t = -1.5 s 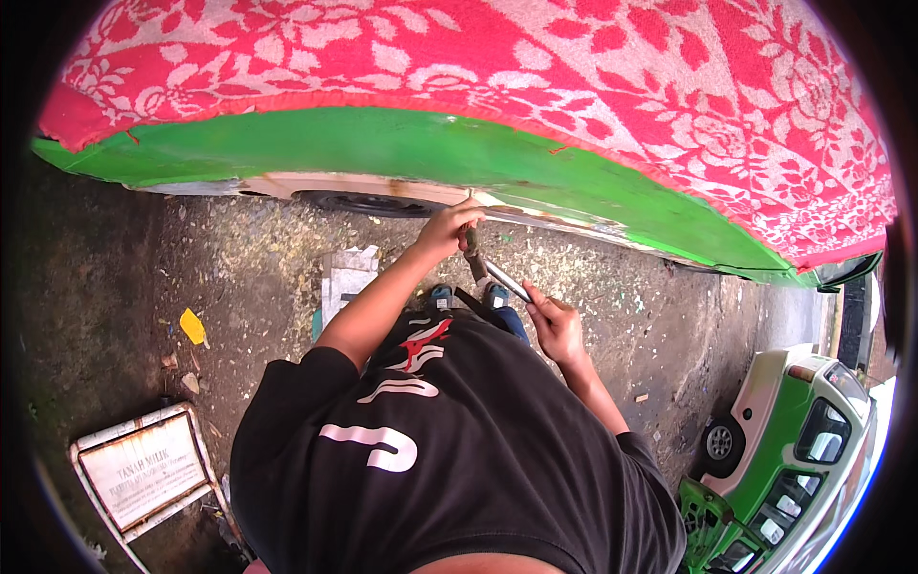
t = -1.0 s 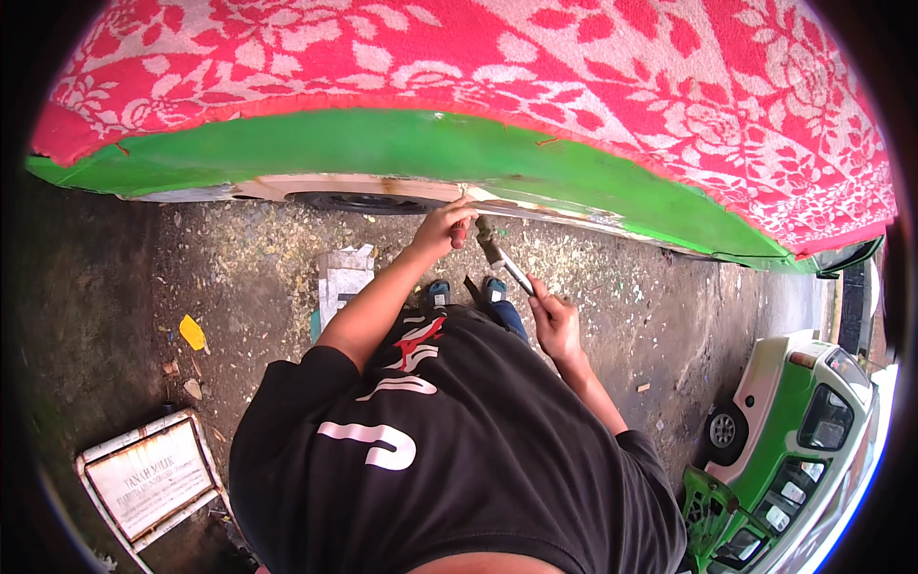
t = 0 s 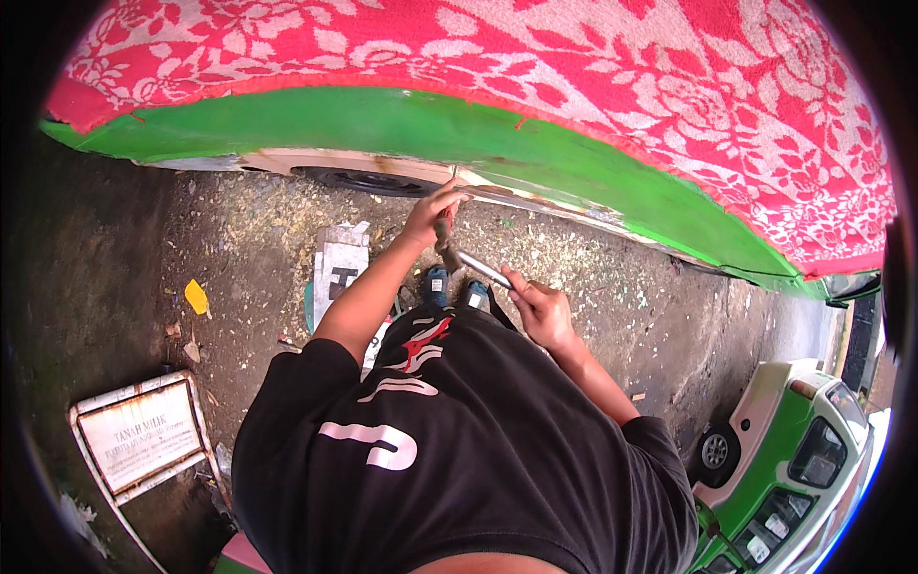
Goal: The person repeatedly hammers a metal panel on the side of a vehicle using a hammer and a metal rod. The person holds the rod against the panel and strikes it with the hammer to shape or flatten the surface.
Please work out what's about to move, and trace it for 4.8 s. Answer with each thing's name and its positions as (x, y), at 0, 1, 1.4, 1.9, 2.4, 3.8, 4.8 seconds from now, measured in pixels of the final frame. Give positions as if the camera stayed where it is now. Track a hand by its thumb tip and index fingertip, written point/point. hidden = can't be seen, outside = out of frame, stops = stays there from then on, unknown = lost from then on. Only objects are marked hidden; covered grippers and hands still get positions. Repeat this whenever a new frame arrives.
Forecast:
hammer with metal handle: (485, 270) (479, 244) (493, 233) (513, 253) (500, 252) (514, 255) (484, 248)
left hand: (457, 213)/(466, 199) (452, 193)/(458, 187) (451, 203)/(457, 194) (457, 204)/(464, 195) (462, 204)/(469, 194) (456, 205)/(463, 198) (455, 199)/(460, 196)
right hand: (509, 294)/(503, 270) (510, 266)/(503, 244) (518, 261)/(513, 236) (536, 279)/(538, 269) (524, 277)/(527, 264) (535, 281)/(539, 272) (511, 272)/(516, 258)

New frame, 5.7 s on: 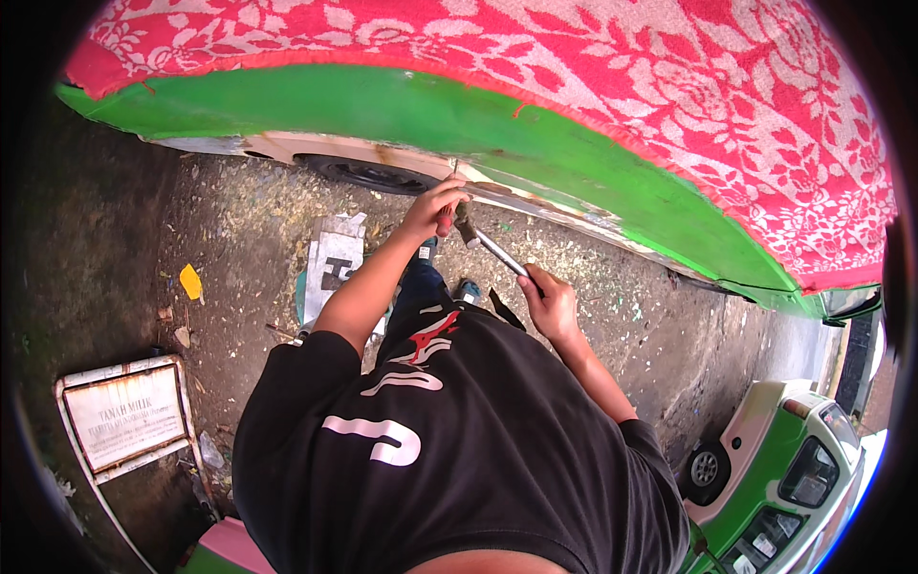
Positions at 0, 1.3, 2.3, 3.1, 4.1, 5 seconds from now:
hammer with metal handle: (496, 253) (477, 263) (495, 271) (495, 255) (480, 277) (503, 251)
right hand: (520, 280)/(525, 269) (505, 283)/(510, 272) (511, 282)/(514, 270) (516, 281)/(521, 271) (502, 293)/(507, 280) (521, 276)/(528, 266)

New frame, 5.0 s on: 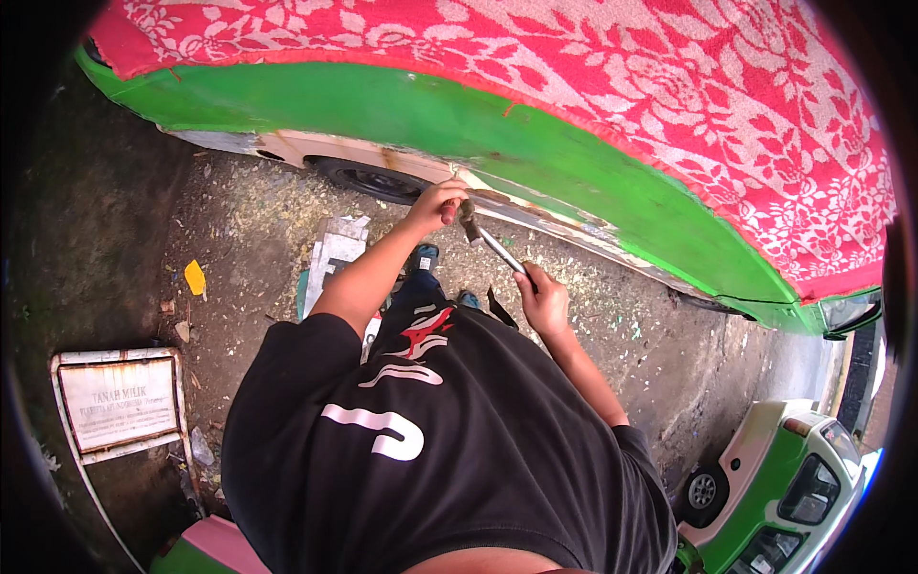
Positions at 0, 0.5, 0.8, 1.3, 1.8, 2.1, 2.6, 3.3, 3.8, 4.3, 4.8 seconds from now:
hammer with metal handle: (499, 250) (521, 240) (513, 243) (510, 242) (508, 230) (505, 233) (504, 239) (393, 222) (424, 203) (457, 220) (500, 236)
left hand: (460, 206)/(466, 199) (460, 193)/(466, 186) (465, 200)/(471, 191) (460, 197)/(459, 190) (454, 189)/(451, 188) (452, 191)/(449, 190) (451, 191)/(449, 189) (454, 188)/(455, 188) (468, 184)/(472, 185) (455, 188)/(456, 189) (454, 189)/(454, 190)
right hand: (516, 274)/(523, 265) (528, 268)/(537, 264) (519, 271)/(531, 269) (511, 273)/(524, 272) (511, 260)/(524, 259) (509, 263)/(521, 262) (509, 267)/(520, 267) (442, 245)/(422, 222) (470, 226)/(444, 203) (480, 244)/(492, 236) (512, 267)/(522, 267)

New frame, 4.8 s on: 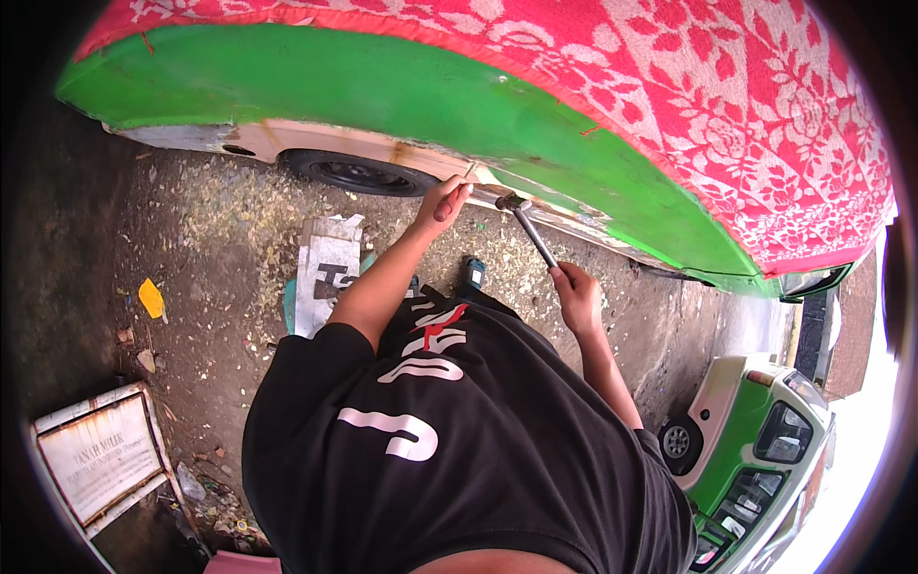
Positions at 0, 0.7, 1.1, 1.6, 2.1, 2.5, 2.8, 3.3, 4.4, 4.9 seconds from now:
hammer with metal handle: (535, 238) (447, 242) (451, 245) (476, 236) (429, 220) (432, 209) (417, 220) (455, 219) (469, 224) (471, 227)
red-handled metal rod (screwdriver): (453, 197) (454, 192) (450, 197) (449, 194) (442, 183) (446, 180) (437, 176) (443, 189) (448, 193) (450, 198)
left hand: (471, 187)/(467, 187) (472, 182)/(470, 182) (465, 185)/(467, 187) (462, 184)/(464, 187) (461, 174)/(465, 179) (463, 171)/(466, 176) (462, 169)/(465, 174) (456, 183)/(459, 189) (461, 187)/(461, 190) (464, 190)/(466, 192)
right hand: (552, 270)/(556, 267) (506, 265)/(482, 245) (518, 267)/(486, 245) (522, 263)/(507, 240) (495, 246)/(450, 226) (498, 239)/(451, 216) (500, 241)/(458, 219) (521, 255)/(485, 226) (518, 259)/(497, 232) (515, 260)/(499, 234)

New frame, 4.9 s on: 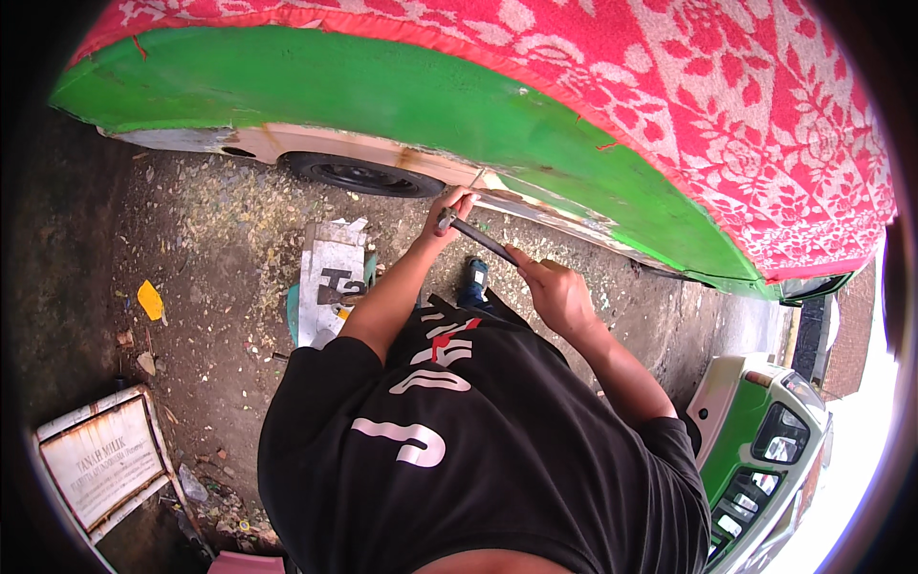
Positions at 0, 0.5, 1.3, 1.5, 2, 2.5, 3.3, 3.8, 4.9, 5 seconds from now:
hammer with metal handle: (483, 240) (468, 256) (465, 253) (476, 245) (512, 267) (557, 271) (545, 263) (543, 262) (519, 281) (513, 255)
red-handled metal rod (screwdriver): (458, 204) (458, 200) (462, 201) (460, 201) (462, 209) (472, 212) (471, 215) (471, 215) (477, 202) (481, 195)
left hand: (473, 197)/(474, 198) (476, 190)/(477, 195) (480, 191)/(479, 195) (476, 194)/(475, 198) (479, 206)/(476, 206) (475, 216)/(485, 206) (476, 218)/(487, 208) (477, 218)/(487, 208) (488, 205)/(485, 202) (487, 198)/(484, 195)
right hand: (527, 274)/(511, 248) (532, 285)/(495, 262) (524, 285)/(491, 260) (531, 282)/(504, 256) (542, 297)/(540, 272) (564, 305)/(563, 305) (558, 296)/(558, 293) (554, 295)/(555, 292) (528, 298)/(533, 275) (528, 293)/(533, 269)

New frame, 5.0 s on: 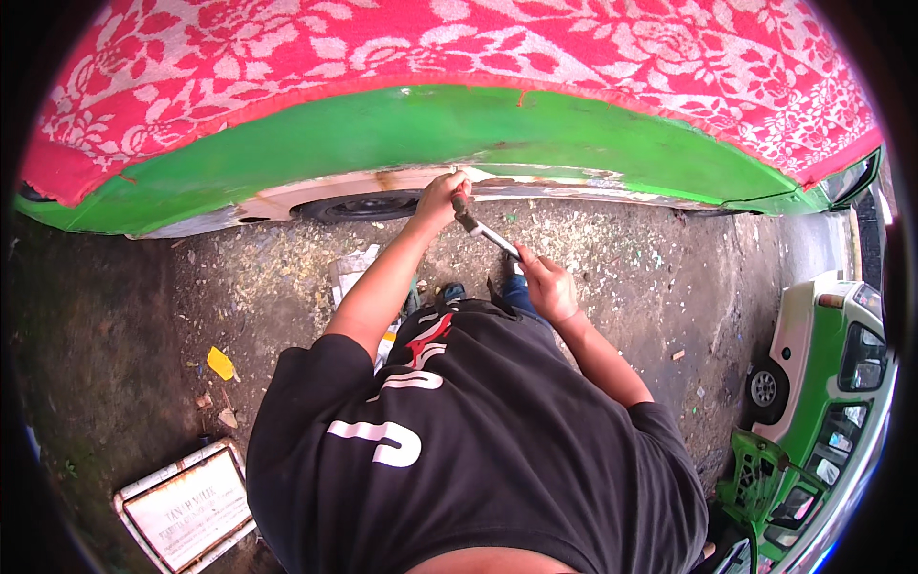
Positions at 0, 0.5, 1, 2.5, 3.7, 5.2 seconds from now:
hammer with metal handle: (495, 240) (526, 265) (563, 262) (544, 248) (523, 254) (528, 245)
red-handled metal rod (screwdriver): (460, 192) (458, 207) (462, 212) (463, 209) (457, 206) (444, 200)
right hand: (524, 272)/(518, 247) (536, 281)/(539, 268) (569, 284)/(572, 285) (567, 270)/(570, 266) (548, 274)/(548, 269) (550, 267)/(552, 270)

